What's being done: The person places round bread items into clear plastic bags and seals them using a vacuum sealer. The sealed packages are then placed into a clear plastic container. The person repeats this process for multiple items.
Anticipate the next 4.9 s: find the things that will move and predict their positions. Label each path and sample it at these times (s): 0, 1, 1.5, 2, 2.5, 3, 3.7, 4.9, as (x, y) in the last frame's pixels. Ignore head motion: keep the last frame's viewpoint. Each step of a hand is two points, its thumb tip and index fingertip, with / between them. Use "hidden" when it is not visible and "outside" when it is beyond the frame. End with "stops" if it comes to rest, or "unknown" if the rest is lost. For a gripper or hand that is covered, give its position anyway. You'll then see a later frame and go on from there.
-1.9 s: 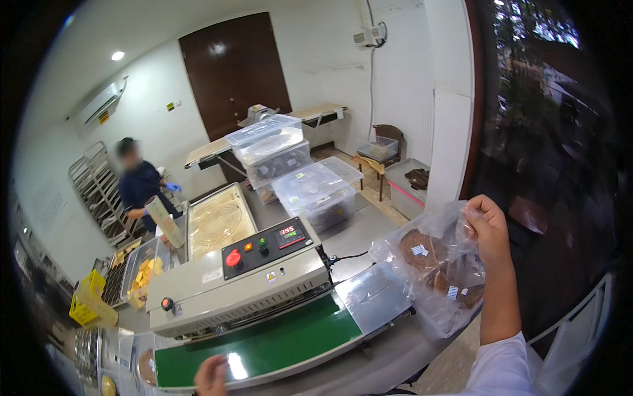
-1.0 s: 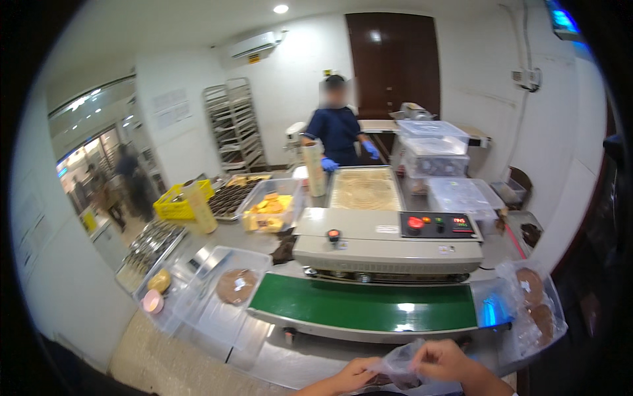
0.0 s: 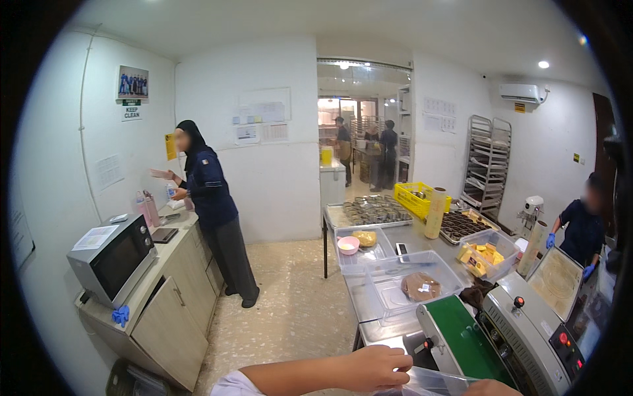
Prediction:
large round brown bread in clear plastic bag: (433, 387) (421, 390) (436, 394) outside outside outside hidden hidden
left hand: (401, 388)/(399, 380) (291, 388)/(291, 388) (305, 382)/(305, 384) (304, 339)/(318, 339) unknown

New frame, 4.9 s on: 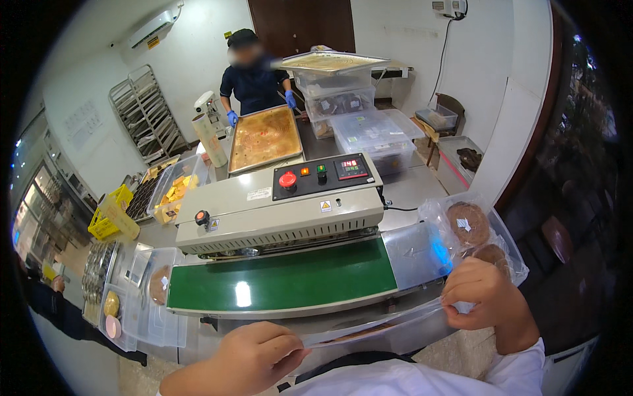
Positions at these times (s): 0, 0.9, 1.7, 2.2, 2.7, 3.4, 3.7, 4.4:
large round brown bread in clear plastic bag: (368, 332) (367, 329) (373, 325) (367, 324) (364, 320) (369, 315) stops
left hand: (305, 348)/(298, 344) (322, 327)/(318, 303) (315, 313)/(314, 305) (315, 313)/(303, 296) (324, 311)/(314, 288) (328, 291)/(329, 286) (323, 293)/(327, 291) (334, 303)/(326, 283)
right hand: (447, 304)/(448, 301) (410, 302)/(408, 298) (424, 306)/(422, 297) (409, 305)/(411, 296) (410, 305)/(408, 302) (416, 293)/(418, 291) (420, 296)/(417, 296) (414, 296)/(417, 292)

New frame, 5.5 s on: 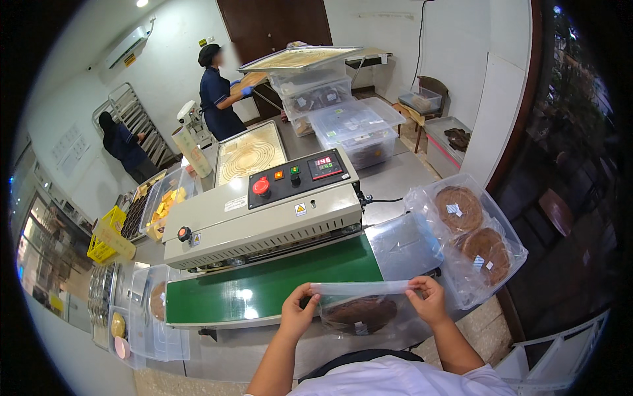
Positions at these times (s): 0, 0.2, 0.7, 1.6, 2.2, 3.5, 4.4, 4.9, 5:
large round brown bread in clear plastic bag: (360, 313) (361, 312) (360, 312) (414, 271) (411, 269) (385, 272) (323, 288) (295, 294) (293, 292)
left hand: (318, 295)/(316, 288) (317, 298)/(315, 290) (312, 291)/(298, 291) (368, 252)/(352, 250) (360, 241)/(351, 244) (327, 247)/(322, 255) (318, 331)/(318, 314) (275, 343)/(271, 333) (255, 348)/(254, 340)
right hand: (407, 292)/(409, 283) (408, 293)/(410, 284) (408, 290)/(409, 281) (435, 210)/(437, 207) (430, 208)/(429, 206) (398, 209)/(398, 207) (401, 307)/(394, 297) (335, 314)/(338, 309) (326, 314)/(328, 312)

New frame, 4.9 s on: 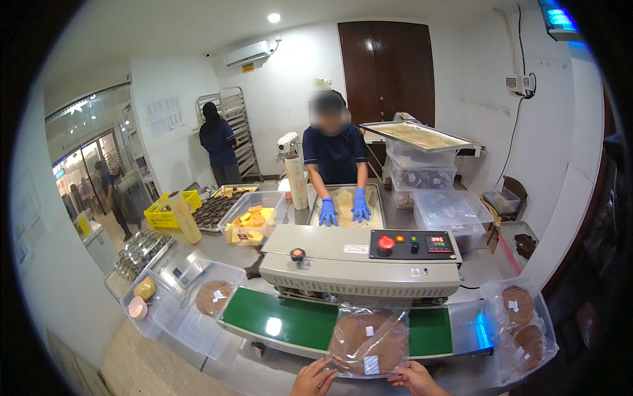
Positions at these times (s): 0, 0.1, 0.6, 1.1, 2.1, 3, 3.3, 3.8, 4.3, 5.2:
large round brown bread in clear plastic bag: (369, 342) (365, 340) (339, 337) (308, 334) (262, 322) (222, 307) (226, 304) (220, 315) (226, 308) (219, 303)
left hand: (333, 378)/(335, 368) (311, 376)/(312, 369) (288, 370)/(294, 368) (285, 363)/(292, 363) (240, 333)/(245, 335) (215, 296)/(217, 294) (219, 288)/(221, 289) (217, 301)/(220, 304) (221, 293)/(213, 292) (236, 302)/(221, 290)
right hand: (394, 368)/(394, 367) (387, 366)/(387, 366) (355, 373)/(356, 370) (333, 387)/(335, 386) (306, 394)/outside (311, 393)/outside stops

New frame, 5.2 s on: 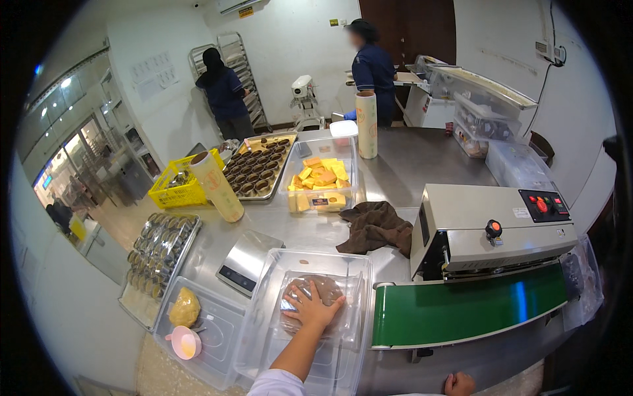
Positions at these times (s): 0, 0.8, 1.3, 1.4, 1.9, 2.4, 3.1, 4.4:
large round brown bread in clear plastic bag: (313, 304) (317, 312) (205, 344) (183, 353) (186, 354) (199, 341) (208, 338) (206, 346)
smaller round brown bread in clear plastic bag: (311, 311) (311, 311) (311, 311) (311, 311) (314, 310) (308, 309) (327, 308) (272, 310)
left hand: (341, 298)/(307, 284) (291, 313)/(290, 315) (177, 362)/(182, 342) (167, 377)/(172, 354) (172, 375)/(176, 358) (185, 360)/(193, 349) (199, 361)/(203, 358) (190, 362)/(196, 349)
right hand: (450, 377)/(453, 377) (449, 373)/(453, 379) (427, 384)/(432, 385) (398, 382)/(401, 378) (345, 302)/(357, 305) (338, 287)/(344, 289) (352, 305)/(369, 311) (303, 262)/(314, 259)

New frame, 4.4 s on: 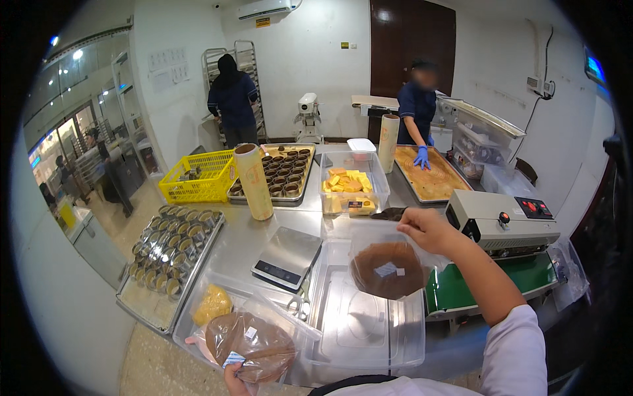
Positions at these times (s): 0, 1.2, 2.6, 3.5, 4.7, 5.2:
large round brown bread in clear plastic bag: (250, 345) (252, 347) (252, 338) (357, 315) (393, 316) (393, 316)
smaller round brown bread in clear plastic bag: (388, 269) (352, 296) (356, 295) (501, 330) (477, 353) (473, 355)
left hand: (233, 364)/(235, 349) (236, 366)/(237, 350) (225, 359)/(230, 339) (349, 312)/(340, 309) (457, 379)/(461, 373) (462, 369)/(462, 361)
right hand: (396, 234)/(402, 232) (370, 295)/(374, 282) (380, 304)/(379, 304) (514, 317)/(515, 313) (486, 363)/(496, 349) (487, 357)/(489, 354)

